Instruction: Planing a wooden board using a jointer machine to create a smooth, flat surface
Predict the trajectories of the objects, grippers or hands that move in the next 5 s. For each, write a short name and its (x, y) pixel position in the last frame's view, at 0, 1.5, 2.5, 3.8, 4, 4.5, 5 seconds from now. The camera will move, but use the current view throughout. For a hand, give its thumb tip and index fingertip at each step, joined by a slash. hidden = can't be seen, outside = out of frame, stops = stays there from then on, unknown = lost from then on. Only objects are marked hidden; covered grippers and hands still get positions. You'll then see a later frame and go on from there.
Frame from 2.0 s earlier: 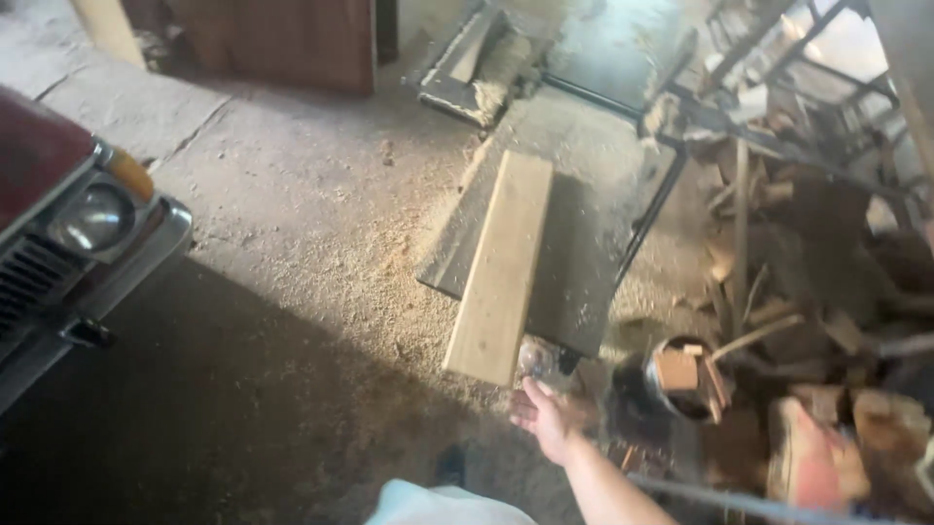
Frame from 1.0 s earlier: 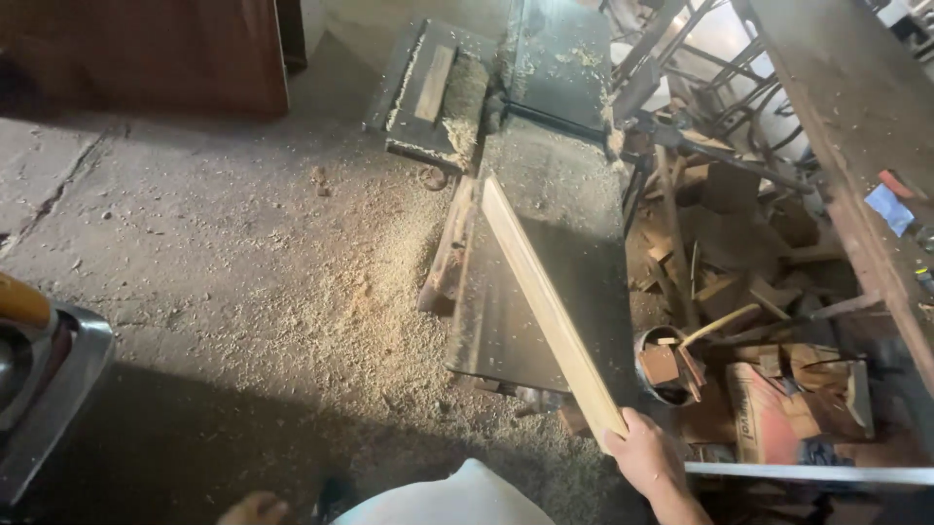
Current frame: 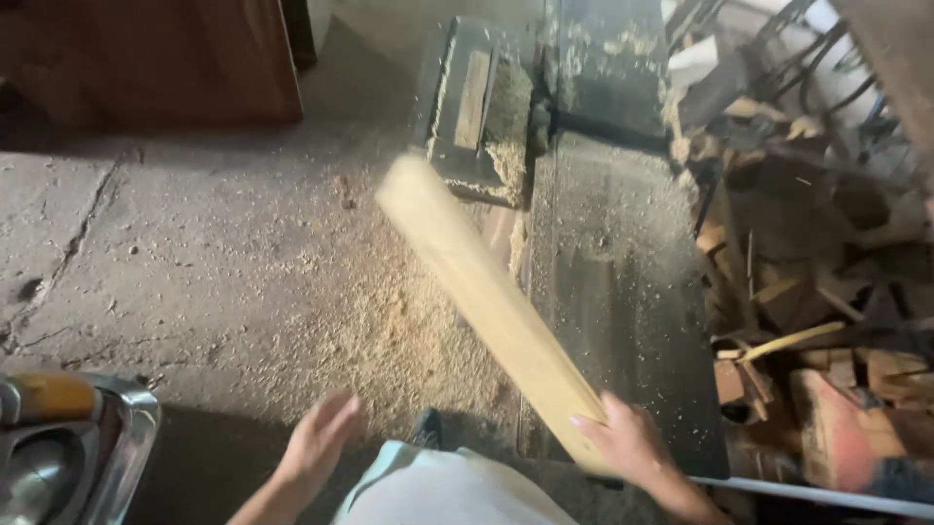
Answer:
pale wooden board: (496, 311) (419, 233) (428, 238) (432, 230) stops
left hand: (355, 405)/(351, 391) (437, 166)/(431, 136) (451, 160)/(440, 131) stops
right hand: (575, 420)/(604, 422) (419, 312)/(415, 320) (438, 348)/(439, 367) (443, 331)/(433, 346) (443, 333)/(431, 346) (444, 328)/(444, 356) (445, 319)/(432, 338)

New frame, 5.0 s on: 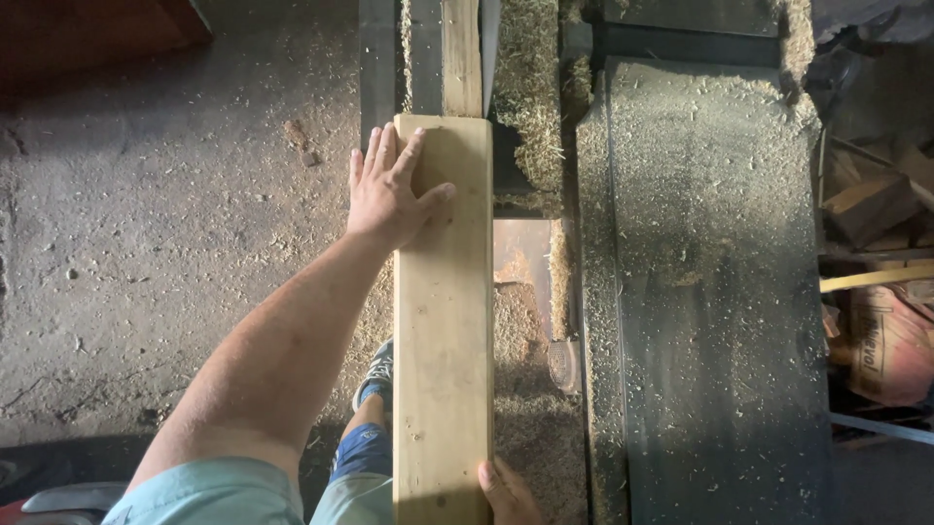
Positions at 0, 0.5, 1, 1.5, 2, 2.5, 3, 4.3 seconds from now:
pale wooden board: (444, 316) (443, 315) (444, 312) (443, 309) (442, 306) (443, 303) (442, 300) (441, 289)
left hand: (452, 186)/(418, 127) (452, 186)/(418, 127) (452, 183)/(418, 125) (453, 182)/(417, 124) (452, 181)/(416, 122) (453, 179)/(417, 119) (451, 175)/(417, 115) (451, 166)/(418, 106)
right hand: (486, 455)/(468, 454) (486, 454)/(479, 454) (485, 451)/(465, 447) (484, 453)/(484, 450) (482, 451)/(466, 445) (482, 447)/(467, 442) (482, 445)/(468, 441) (480, 435)/(463, 429)

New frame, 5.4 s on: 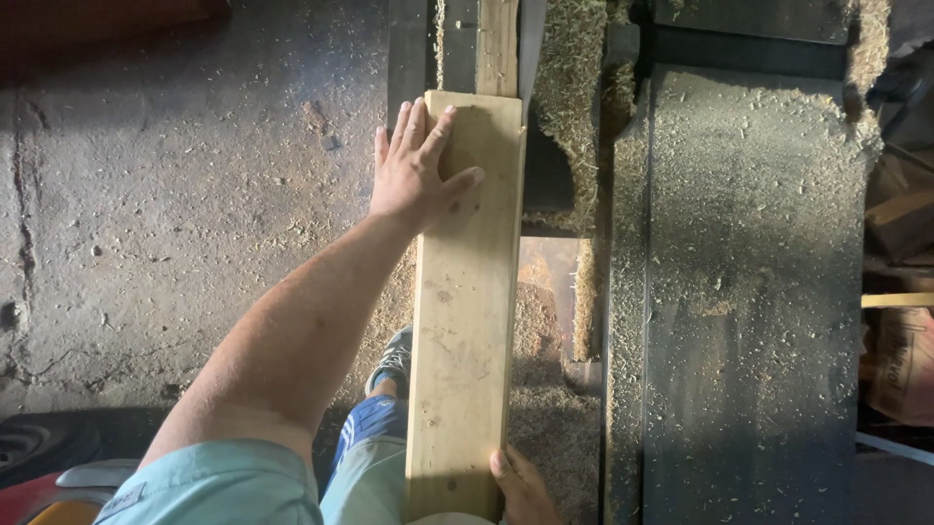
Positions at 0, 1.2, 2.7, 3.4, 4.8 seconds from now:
pale wooden board: (466, 299) (467, 287) (470, 271) (471, 261) (469, 249)
left hand: (483, 172)/(451, 106) (481, 162)/(450, 95) (484, 144)/(452, 76) (485, 133)/(451, 67) (487, 119)/(432, 55)
right hand: (498, 444)/(482, 438) (499, 435)/(478, 425) (502, 422)/(484, 414) (506, 412)/(480, 411) (507, 403)/(509, 402)

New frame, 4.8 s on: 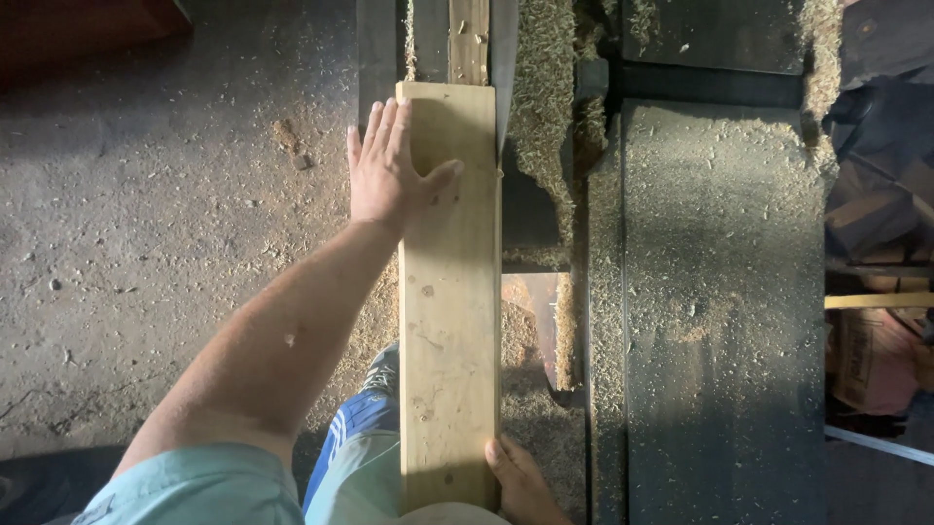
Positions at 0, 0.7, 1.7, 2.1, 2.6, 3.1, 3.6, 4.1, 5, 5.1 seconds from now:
pale wooden board: (450, 290) (450, 283) (450, 272) (450, 268) (448, 261) (449, 254) (449, 246) (449, 240) (448, 219) (451, 219)
left hand: (462, 164)/(404, 100) (448, 250)/(403, 192) (448, 235)/(402, 178) (447, 230)/(402, 174) (449, 223)/(403, 167) (448, 215)/(402, 159) (450, 207)/(403, 151) (451, 200)/(403, 145) (450, 184)/(403, 126) (452, 181)/(404, 122)
right hand: (493, 441)/(495, 435) (491, 435)/(474, 428) (488, 421)/(468, 414) (489, 419)/(481, 411) (488, 409)/(462, 411) (487, 402)/(464, 405) (490, 396)/(463, 390) (490, 389)/(487, 385) (492, 376)/(478, 395) (491, 373)/(475, 372)

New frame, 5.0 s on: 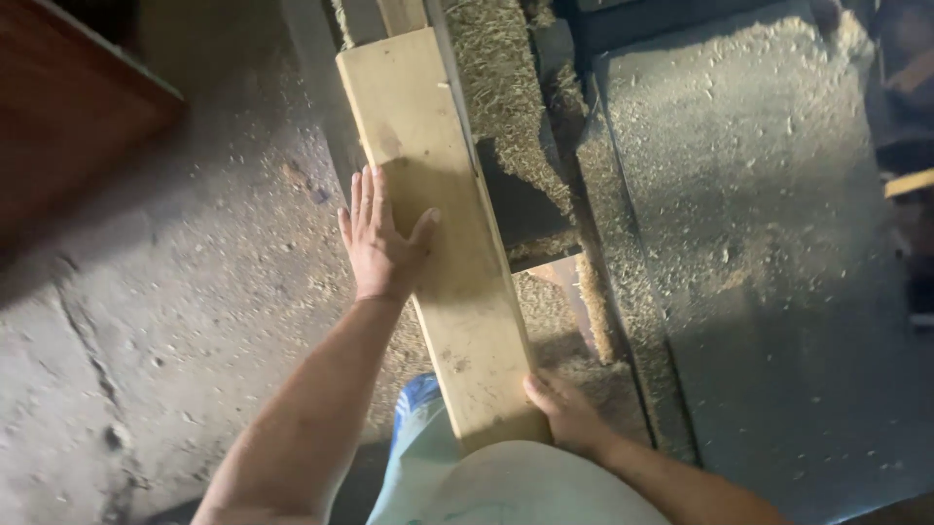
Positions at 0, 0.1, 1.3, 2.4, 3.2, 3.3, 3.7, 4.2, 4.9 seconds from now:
pale wooden board: (444, 242) (447, 240) (440, 242) (442, 252) (444, 233) (444, 230) (444, 226) (442, 222) (440, 215)
left hand: (433, 211)/(375, 169) (434, 208)/(374, 165) (428, 198)/(370, 157) (429, 205)/(368, 152) (429, 196)/(367, 142) (429, 194)/(366, 139) (427, 191)/(364, 135) (425, 184)/(360, 131) (421, 174)/(358, 121)
right hand: (528, 377)/(520, 396) (527, 374)/(515, 372) (515, 373)/(511, 367) (448, 443)/(443, 434) (443, 443)/(424, 401) (444, 443)/(426, 399) (443, 436)/(426, 393) (442, 431)/(421, 391) (441, 421)/(421, 384)

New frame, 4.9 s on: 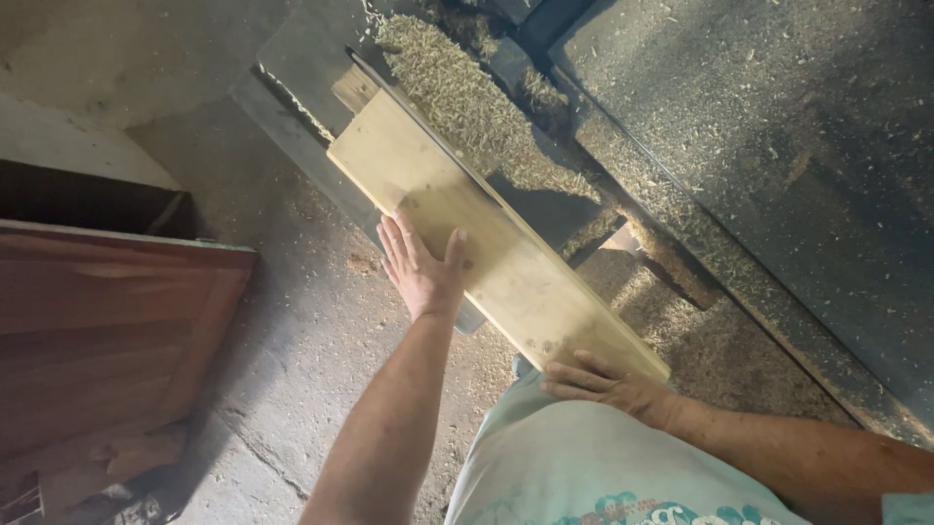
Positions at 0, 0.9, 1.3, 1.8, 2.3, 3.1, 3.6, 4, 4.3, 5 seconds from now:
pale wooden board: (490, 251) (486, 246) (483, 243) (478, 238) (472, 233) (464, 220) (456, 214) (451, 208) (448, 205) (441, 205)
left hand: (460, 229)/(392, 213) (452, 221)/(387, 203) (447, 217)/(382, 199) (445, 215)/(379, 193) (438, 208)/(373, 189) (429, 198)/(365, 182) (420, 190)/(358, 176) (415, 186)/(354, 170) (413, 181)/(351, 164) (421, 188)/(355, 167)
right hand: (579, 422)/(545, 397) (580, 414)/(548, 396) (576, 408)/(544, 392) (577, 405)/(543, 389) (567, 400)/(533, 385) (553, 391)/(514, 367) (544, 385)/(505, 362) (542, 380)/(501, 356) (542, 369)/(509, 357) (515, 360)/(506, 357)

